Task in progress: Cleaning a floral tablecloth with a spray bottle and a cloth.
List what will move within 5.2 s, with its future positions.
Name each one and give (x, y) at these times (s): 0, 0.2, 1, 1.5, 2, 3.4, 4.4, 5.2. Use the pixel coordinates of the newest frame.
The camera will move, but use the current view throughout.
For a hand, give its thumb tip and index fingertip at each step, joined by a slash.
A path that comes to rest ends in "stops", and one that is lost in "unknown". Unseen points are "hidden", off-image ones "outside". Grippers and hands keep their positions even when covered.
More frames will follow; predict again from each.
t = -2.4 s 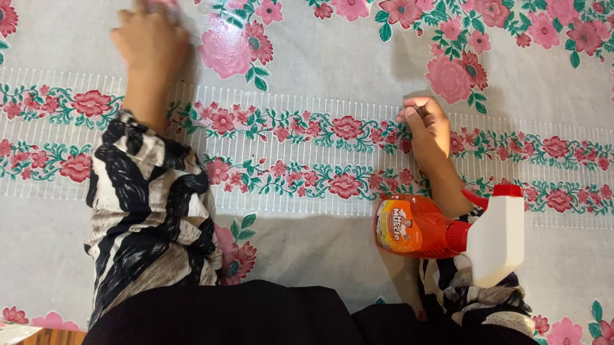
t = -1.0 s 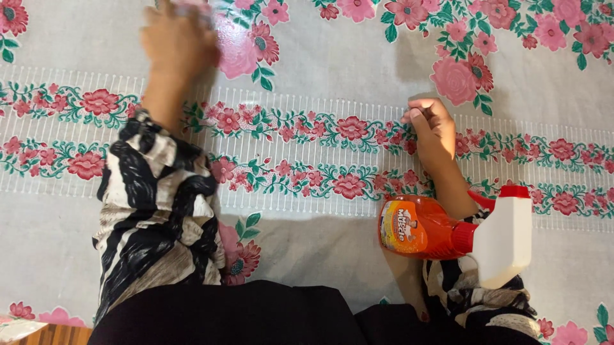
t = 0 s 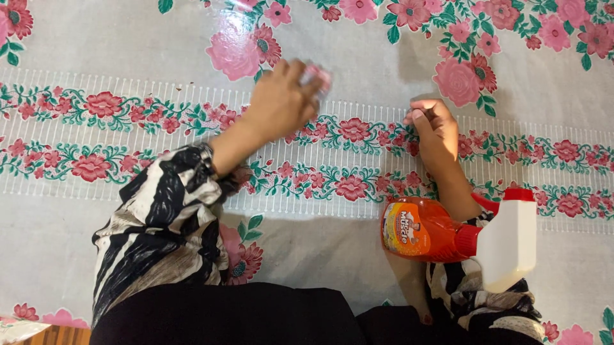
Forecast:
small pink patterned cloth: (313, 79) (321, 83) (110, 8) (274, 50) (291, 64) (311, 101) (148, 80) (281, 104)
left hand: (310, 97)/(318, 75) (316, 103)/(327, 81) (128, 22)/(111, 1) (279, 71)/(281, 50) (291, 83)/(292, 58) (315, 123)/(308, 92) (169, 53)/(159, 58) (296, 127)/(276, 112)

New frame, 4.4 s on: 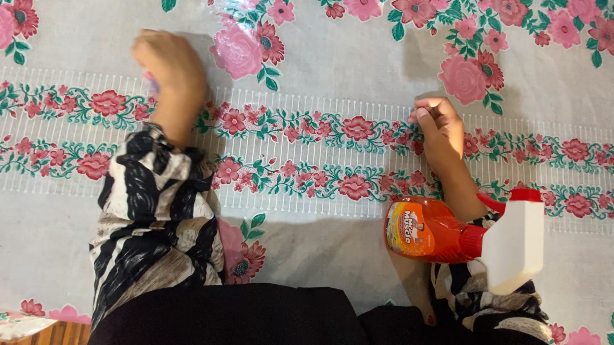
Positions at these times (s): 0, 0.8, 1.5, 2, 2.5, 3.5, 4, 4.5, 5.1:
small pink patterned cloth: (152, 77) (284, 102) (77, 60) (284, 134) (208, 86) (150, 96) (273, 192) (61, 146) (111, 191)
left hand: (173, 50)/(163, 55) (298, 126)/(279, 111) (86, 78)/(73, 66) (282, 147)/(285, 123) (218, 100)/(207, 80) (168, 115)/(152, 90) (273, 211)/(284, 183) (74, 168)/(57, 144) (135, 203)/(110, 182)
right hand: (420, 111)/(417, 104) (421, 109)/(418, 102) (421, 105)/(419, 97) (422, 100)/(420, 95) (420, 99)/(418, 93) (417, 91)/(415, 85) (415, 89)/(414, 82) (413, 88)/(411, 82) (411, 87)/(410, 80)

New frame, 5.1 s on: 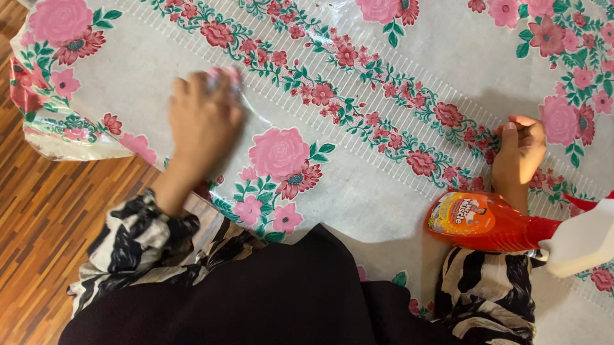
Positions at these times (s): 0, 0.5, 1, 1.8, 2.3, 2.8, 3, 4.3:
small pink patterned cloth: (223, 82) (310, 177) (194, 90) outside outside hidden hidden outside
left hand: (233, 103)/(226, 73) (300, 199)/(321, 175) (201, 114)/(200, 88) outside outside outside outside outside
right hand: (509, 125)/(511, 118) (510, 124)/(512, 120) (510, 125)/(511, 120) (503, 135)/(505, 128) (495, 138)/(496, 131) stops

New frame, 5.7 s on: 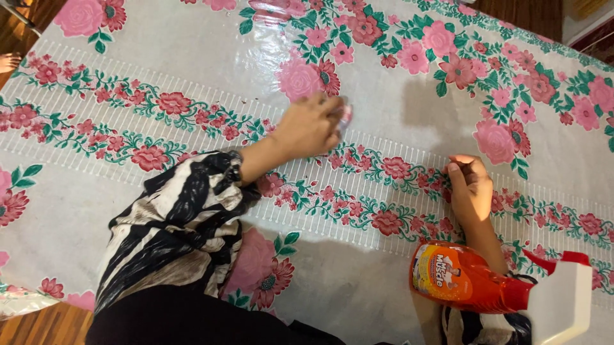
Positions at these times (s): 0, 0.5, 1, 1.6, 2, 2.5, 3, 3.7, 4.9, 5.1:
small pink patterned cloth: (338, 114) (156, 54) (224, 82) (349, 203) (308, 145) (168, 94) (286, 166) (176, 167) (310, 243) (325, 202)
left hand: (334, 133)/(336, 116) (169, 67)/(154, 58) (234, 99)/(218, 87) (343, 217)/(355, 197) (308, 161)/(317, 141) (176, 105)/(156, 91) (290, 185)/(288, 161) (180, 175)/(175, 169) (311, 277)/(332, 255) (328, 233)/(347, 208)
right hand: (452, 166)/(451, 159) (452, 166)/(452, 159) (451, 160)/(450, 154) (451, 159)/(450, 152) (452, 157)/(451, 151) (450, 157)/(448, 151) (447, 154)/(447, 148) (447, 154)/(448, 149) (442, 157)/(443, 152) (440, 159)/(441, 153)

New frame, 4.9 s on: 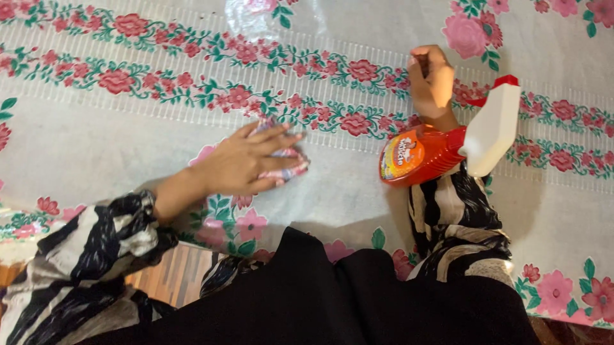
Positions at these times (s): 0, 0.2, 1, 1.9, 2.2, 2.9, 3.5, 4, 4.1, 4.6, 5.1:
small pink patterned cloth: (281, 151) (292, 110) outside outside outside (376, 30) (423, 40) (496, 78) (497, 77) (493, 77) (494, 107)
orange spray bottle with white trigger head: (445, 147) (445, 147) (445, 147) (445, 147) (445, 147) (445, 147) (423, 135) (326, 54) (302, 48) (325, 87) (337, 138)
left hand: (285, 182)/(305, 162) (297, 140)/(316, 116) outside outside outside (418, 35)/(435, 4) (420, 170)/(444, 66) (365, 33)/outside (361, 20)/(363, 14) (384, 66)/(382, 67) (398, 141)/(390, 142)
right hand: (412, 59)/(413, 54) (410, 61)/(410, 54) (403, 62)/(404, 55) (401, 58)/(401, 53) (401, 61)/(401, 53) (365, 78)/(390, 43) (407, 65)/(423, 52) (468, 73)/(502, 59) (467, 72)/(502, 59) (465, 73)/(500, 58) (468, 111)/(494, 90)

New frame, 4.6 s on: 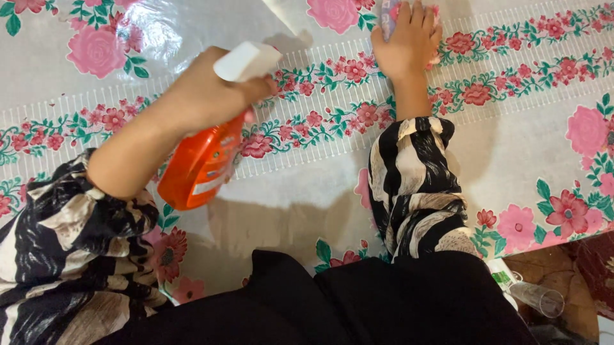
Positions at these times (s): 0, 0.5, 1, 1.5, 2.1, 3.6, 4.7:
small pink patterned cloth: (407, 21) (418, 54) (464, 132) (465, 150) (378, 199) (441, 125) (283, 112)
orange spray bottle with white trigger head: (215, 132) (250, 177) (274, 219) (231, 243) (184, 233) (128, 147) (108, 169)
left hand: (266, 84)/(269, 81) (314, 153)/(310, 152) (338, 210)/(334, 204) (294, 226)/(292, 212) (226, 207)/(235, 196) (145, 156)/(97, 122) (277, 203)/(264, 168)
right hand: (378, 29)/outside (394, 68)/(411, 36) (443, 150)/(461, 121) (442, 164)/(464, 136) (358, 223)/(373, 186) (422, 138)/(442, 113) (279, 141)/(266, 108)

